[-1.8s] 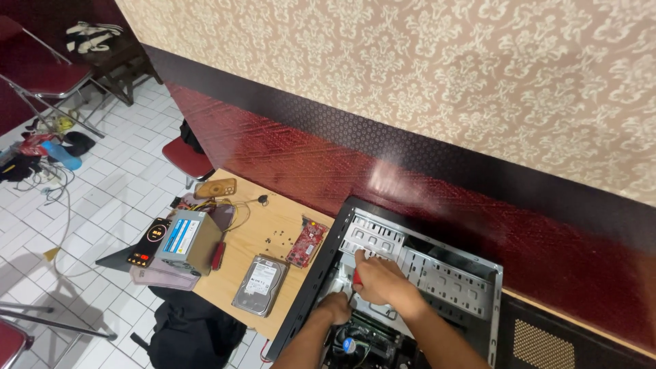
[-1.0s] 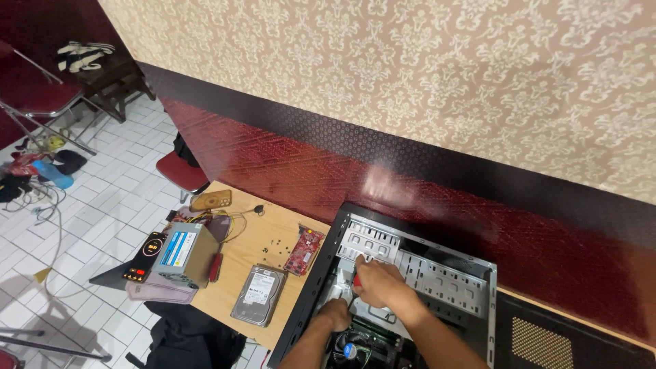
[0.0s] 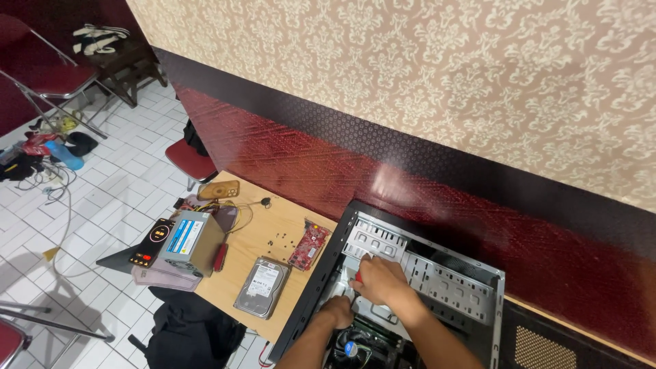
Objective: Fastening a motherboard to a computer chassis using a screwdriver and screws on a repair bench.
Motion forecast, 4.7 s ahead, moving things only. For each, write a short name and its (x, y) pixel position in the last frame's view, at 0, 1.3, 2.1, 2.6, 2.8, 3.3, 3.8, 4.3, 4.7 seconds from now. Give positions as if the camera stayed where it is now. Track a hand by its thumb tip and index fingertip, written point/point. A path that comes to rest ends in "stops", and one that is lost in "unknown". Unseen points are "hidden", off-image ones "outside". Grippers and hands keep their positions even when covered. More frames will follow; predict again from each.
left hand: (348, 313)/(346, 310) (341, 316)/(346, 313) (354, 313)/(349, 310) (351, 312)/(348, 311) (349, 314)/(347, 310) (350, 313)/(347, 310) (352, 313)/(347, 310) (360, 309)/(349, 314) (361, 307)/(347, 309)
right hand: (349, 283)/(368, 279) (353, 288)/(363, 266) (354, 279)/(364, 262) (351, 279)/(367, 260) (363, 288)/(366, 258) (360, 291)/(364, 265) (355, 287)/(367, 266) (351, 284)/(364, 262) (356, 285)/(362, 265)

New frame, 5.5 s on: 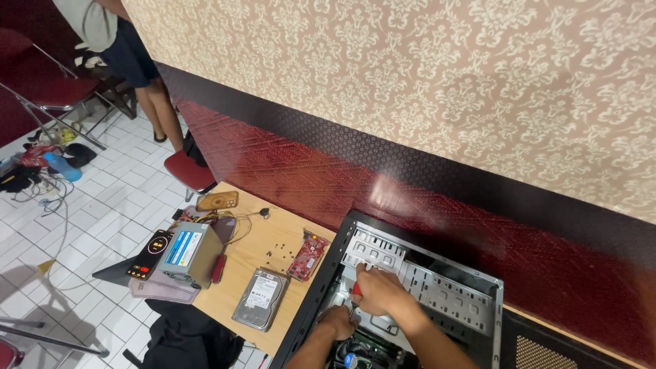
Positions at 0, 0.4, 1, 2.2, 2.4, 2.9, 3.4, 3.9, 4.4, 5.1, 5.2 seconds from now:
right hand: (351, 301)/(359, 270) (348, 299)/(358, 264) (351, 302)/(354, 280) (354, 303)/(360, 268) (349, 298)/(365, 281) (352, 294)/(369, 290) (360, 299)/(371, 298) (358, 298)/(362, 278) (351, 294)/(359, 275) (360, 297)/(360, 269) (354, 290)/(365, 272)

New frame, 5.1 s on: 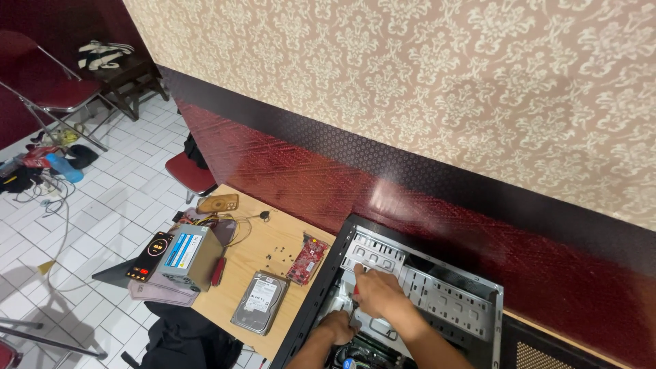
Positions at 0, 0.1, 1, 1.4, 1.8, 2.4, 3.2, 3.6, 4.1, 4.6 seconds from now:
left hand: (360, 327)/(346, 328) (361, 328)/(346, 327) (361, 326)/(345, 326) (360, 326)/(345, 327) (361, 326)/(346, 327) (361, 326)/(347, 328) (363, 332)/(346, 324) (358, 342)/(347, 330) (358, 345)/(347, 334) (363, 345)/(350, 333)
right hand: (359, 301)/(359, 273) (353, 295)/(364, 277) (356, 298)/(362, 271) (361, 302)/(361, 272) (352, 299)/(361, 277) (352, 300)/(361, 275) (355, 299)/(358, 277) (358, 302)/(362, 278) (356, 306)/(363, 288) (362, 307)/(374, 297)

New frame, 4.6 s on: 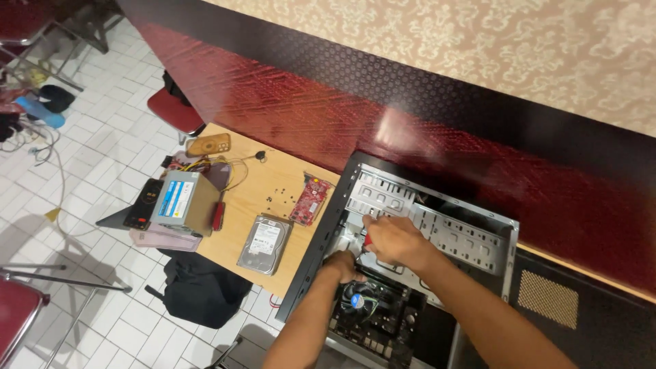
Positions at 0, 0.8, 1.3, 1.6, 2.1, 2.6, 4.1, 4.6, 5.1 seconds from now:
red-handled screwdriver: (368, 241) (357, 254) (365, 251) (365, 253) (366, 255) (361, 253) (359, 258) (391, 244) (392, 247)
left hand: (368, 282)/(355, 271) (361, 262)/(355, 269) (364, 266)/(356, 270) (369, 264)/(357, 267) (366, 266)/(353, 272) (362, 270)/(354, 271) (364, 268)/(361, 264) (363, 265)/(359, 265) (376, 252)/(375, 244)
right hand: (367, 253)/(379, 241) (359, 266)/(374, 260) (371, 255)/(370, 244) (376, 251)/(382, 258) (376, 261)/(385, 257) (367, 259)/(375, 256) (377, 261)/(372, 250) (360, 265)/(355, 245) (360, 258)/(357, 245)

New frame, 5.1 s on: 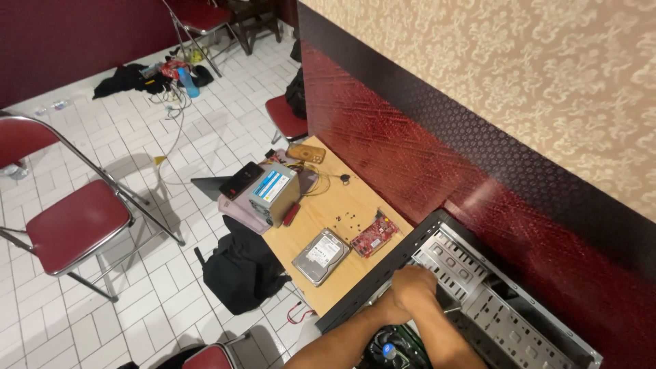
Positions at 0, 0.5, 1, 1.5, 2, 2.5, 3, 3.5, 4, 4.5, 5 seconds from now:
red-handled screwdriver: (447, 310) (410, 296) (416, 297) (414, 299) (413, 297) (409, 293) (413, 292) (410, 292) (408, 293) (407, 292) (421, 295)
left hand: (425, 309)/(425, 301) (413, 304)/(406, 312) (422, 306)/(415, 304) (422, 307)/(410, 310) (423, 306)/(422, 310) (419, 304)/(405, 307) (419, 303)/(413, 312) (426, 308)/(415, 312) (425, 308)/(417, 312) (422, 307)/(414, 311) (429, 310)/(422, 312)
right hand: (411, 305)/(411, 292) (417, 304)/(423, 294) (424, 305)/(430, 303) (422, 305)/(430, 307) (417, 298)/(427, 304) (411, 295)/(422, 299) (412, 293)/(423, 306) (412, 301)/(422, 299) (411, 299)/(419, 298) (410, 298)/(420, 297) (427, 307)/(437, 303)

